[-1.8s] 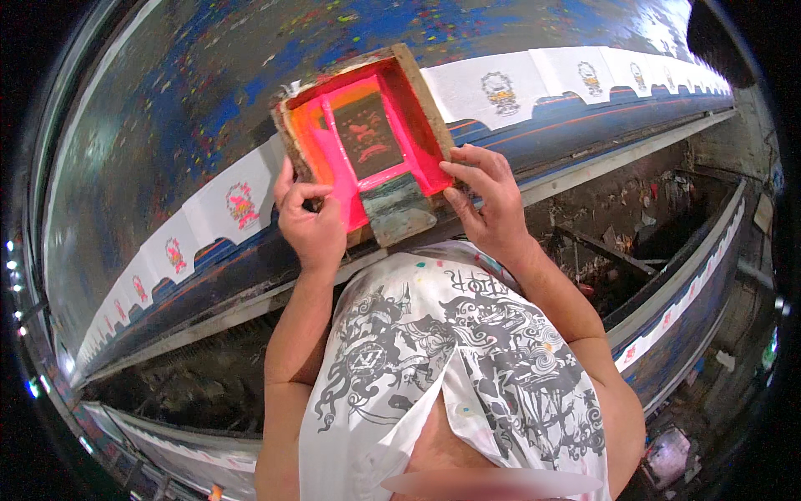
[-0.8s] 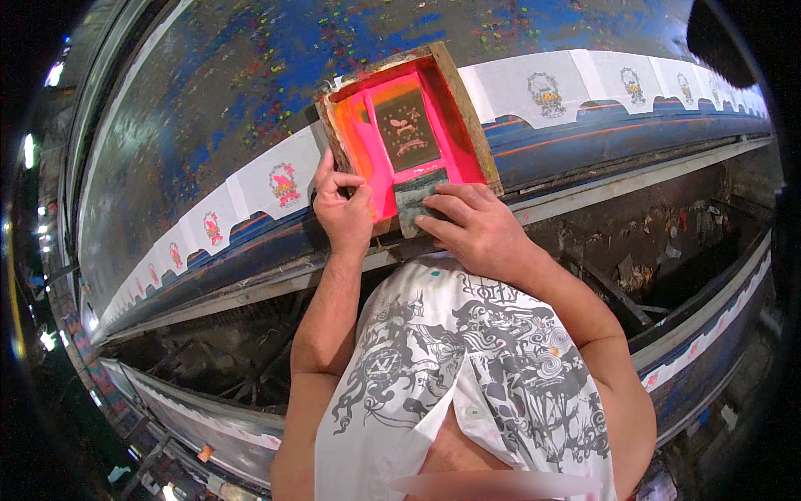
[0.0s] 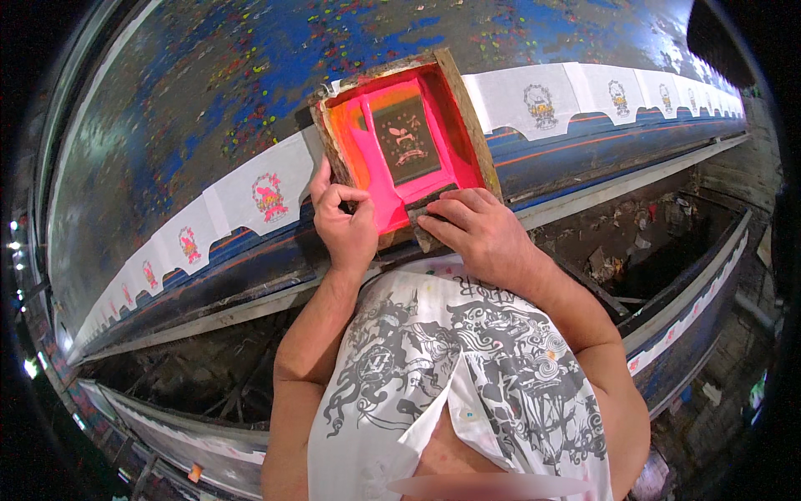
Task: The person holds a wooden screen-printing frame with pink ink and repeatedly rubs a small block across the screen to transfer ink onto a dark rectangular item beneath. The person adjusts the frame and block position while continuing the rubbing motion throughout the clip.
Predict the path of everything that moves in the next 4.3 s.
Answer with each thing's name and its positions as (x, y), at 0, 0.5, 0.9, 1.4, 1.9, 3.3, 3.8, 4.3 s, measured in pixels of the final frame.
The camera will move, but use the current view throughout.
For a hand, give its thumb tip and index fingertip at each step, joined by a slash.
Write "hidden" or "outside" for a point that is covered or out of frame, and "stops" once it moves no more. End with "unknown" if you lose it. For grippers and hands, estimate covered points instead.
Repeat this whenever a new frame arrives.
wooden screen-printing frame with pink ink: (405, 145) (412, 145) (415, 147) (414, 144) (402, 141) (504, 141) (512, 139) (516, 141)
small dark gray squeegee block: (436, 215) (429, 197) (403, 105) (430, 196) (426, 209) (543, 189) (532, 150) (521, 124)
left hand: (362, 197)/(362, 198) (374, 198)/(372, 200) (378, 195)/(378, 196) (376, 191)/(377, 189) (357, 191)/(359, 193) (467, 178)/(470, 177) (479, 179)/(482, 178) (482, 178)/(489, 175)
right hand: (445, 252)/(423, 220) (442, 222)/(416, 195) (416, 110)/(387, 92) (442, 206)/(414, 190) (472, 201)/(475, 175) (550, 207)/(534, 185) (542, 169)/(527, 150) (530, 137)/(511, 120)

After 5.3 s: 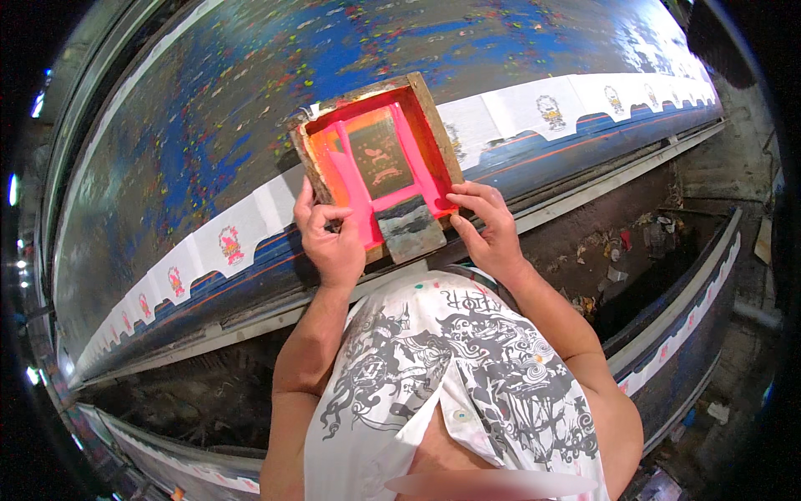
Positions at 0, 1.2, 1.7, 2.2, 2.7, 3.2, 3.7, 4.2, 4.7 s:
wooden screen-printing frame with pink ink: (379, 163) (437, 152) (442, 147) (443, 147) (435, 147) (521, 118) (545, 112) (520, 117) (524, 117)
small dark gray squeegee block: (409, 229) (476, 206) (441, 124) (453, 158) (467, 205) (544, 174) (562, 163) (573, 155) (570, 155)
left hand: (349, 210)/(346, 214) (402, 199)/(403, 196) (409, 196)/(411, 191) (411, 191)/(415, 188) (397, 190)/(400, 187) (480, 156)/(485, 153) (491, 151)/(493, 143) (493, 150)/(492, 144) (497, 154)/(499, 149)
right hand: (454, 220)/(452, 198) (485, 228)/(466, 205) (458, 136)/(430, 119) (465, 175)/(442, 159) (484, 226)/(474, 206) (579, 163)/(578, 143) (608, 153)/(609, 141) (579, 172)/(569, 156) (578, 169)/(563, 151)

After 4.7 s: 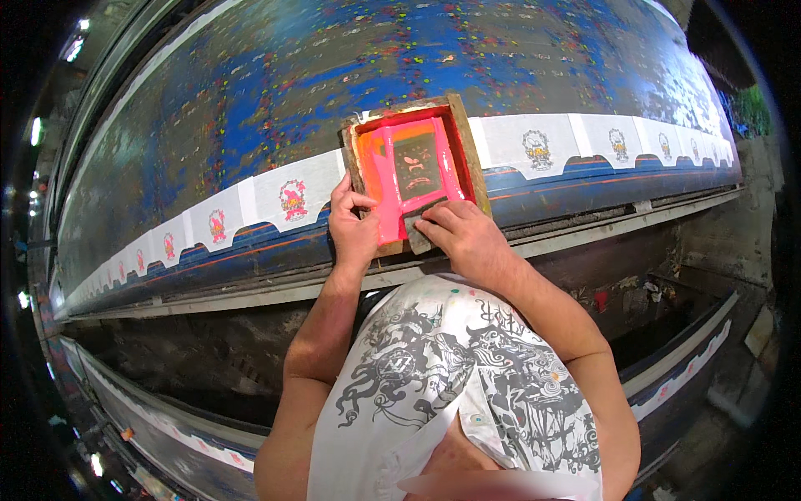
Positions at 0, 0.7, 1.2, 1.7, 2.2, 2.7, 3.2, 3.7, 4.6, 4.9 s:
wooden screen-printing frame with pink ink: (416, 172) (429, 172) (423, 177) (478, 159) (516, 156) (507, 157) (511, 157) (513, 158) (506, 158) (549, 150)
small dark gray squeegee block: (429, 225) (428, 177) (427, 229) (489, 216) (533, 208) (532, 202) (538, 209) (516, 122) (524, 207) (559, 200)
left hand: (375, 210)/(372, 206) (392, 205)/(394, 202) (387, 205)/(385, 203) (440, 188)/(440, 189) (469, 186)/(467, 181) (473, 183)/(471, 179) (477, 184)/(476, 182) (477, 185)/(480, 181) (461, 185)/(463, 182) (509, 174)/(512, 173)
right hand: (438, 242)/(420, 221) (442, 185)/(417, 169) (441, 252)/(431, 230) (532, 215)/(534, 196) (553, 229)/(555, 209) (539, 216)/(527, 198) (544, 229)/(533, 205) (529, 134)/(513, 118) (543, 219)/(544, 200) (589, 207)/(592, 188)

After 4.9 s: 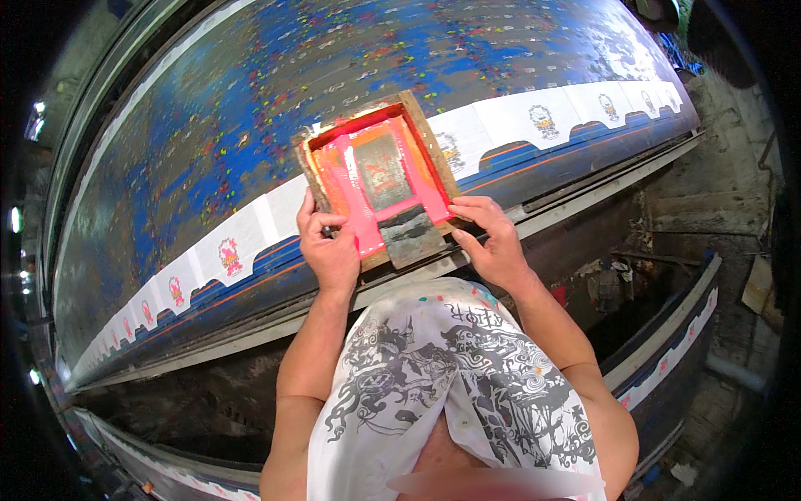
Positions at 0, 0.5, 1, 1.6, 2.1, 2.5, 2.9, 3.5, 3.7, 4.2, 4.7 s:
wooden screen-printing frame with pink ink: (382, 178) (439, 157) (434, 161) (434, 162) (436, 161) (441, 162) (442, 161) (458, 148) (502, 135) (518, 132) (521, 133)
small dark gray squeegee block: (411, 237) (464, 215) (471, 209) (476, 215) (447, 158) (436, 133) (467, 208) (482, 207) (523, 190) (560, 174) (560, 168)
left hand: (345, 222)/(343, 221) (392, 204)/(390, 199) (395, 207)/(392, 203) (396, 210)/(395, 207) (397, 199)/(394, 191) (402, 187)/(394, 179) (403, 194)/(391, 175) (424, 196)/(424, 188) (464, 179)/(468, 170) (491, 167)/(491, 161) (495, 168)/(495, 165)
right hand: (457, 234)/(453, 208) (509, 223)/(509, 200) (482, 235)/(462, 219) (488, 237)/(465, 220) (456, 171)/(439, 154) (453, 144)/(423, 128) (486, 224)/(456, 207) (525, 202)/(523, 179) (559, 191)/(559, 169) (578, 197)/(575, 179) (572, 182)/(558, 166)

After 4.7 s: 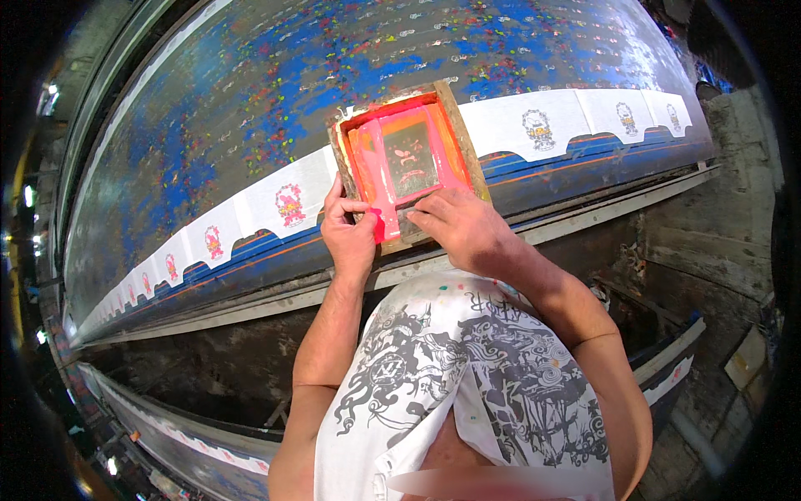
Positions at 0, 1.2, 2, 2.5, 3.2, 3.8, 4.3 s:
wooden screen-printing frame with pink ink: (409, 167) (412, 165) (413, 167) (409, 164) (533, 136) (521, 138) (525, 138)
small dark gray squeegee block: (422, 219) (418, 188) (420, 210) (430, 230) (545, 196) (558, 187) (560, 190)
left hand: (371, 208)/(366, 207) (375, 211)/(374, 210) (378, 210)/(380, 208) (372, 208)/(371, 207) (478, 181)/(482, 174) (485, 177)/(486, 175) (488, 180)/(490, 179)
right hand: (439, 236)/(416, 218) (432, 204)/(409, 185) (435, 223)/(409, 208) (473, 223)/(470, 197) (585, 205)/(589, 183) (565, 206)/(552, 188) (573, 211)/(558, 186)

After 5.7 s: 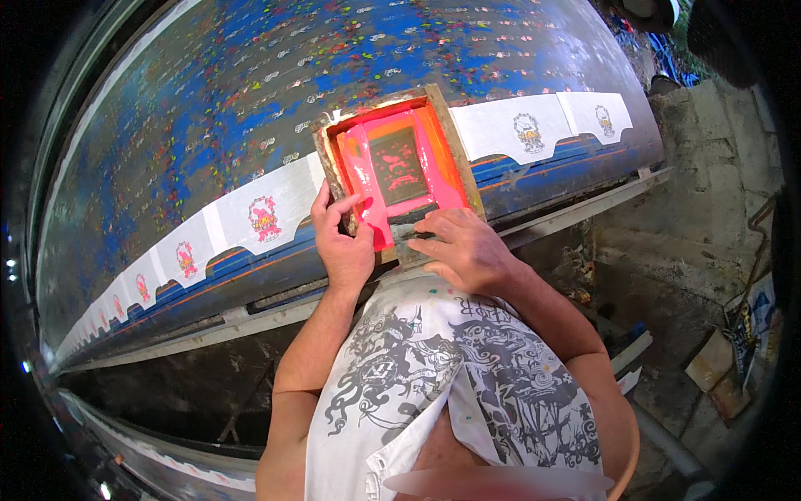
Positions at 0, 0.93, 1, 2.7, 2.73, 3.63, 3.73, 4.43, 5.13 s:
wooden screen-printing frame with pink ink: (397, 172) (525, 139) (526, 139) (520, 142) (520, 142) (517, 139) (528, 135) (599, 123) (585, 125)
small dark gray squeegee block: (417, 237) (541, 195) (542, 196) (523, 102) (521, 98) (552, 192) (548, 193) (613, 168) (624, 160)
left hand: (363, 217)/(356, 196) (478, 179)/(480, 170) (479, 180)/(480, 170) (486, 181)/(493, 179) (486, 180)/(494, 178) (486, 177)/(490, 174) (488, 175)/(493, 173) (568, 152)/(574, 148) (566, 155)/(571, 152)
right hand: (434, 266)/(414, 241) (574, 198)/(576, 179) (571, 206)/(574, 185) (530, 118)/(513, 100) (529, 115)/(512, 98) (566, 208)/(562, 186) (577, 190)/(579, 169) (636, 169)/(638, 154) (629, 173)/(622, 160)

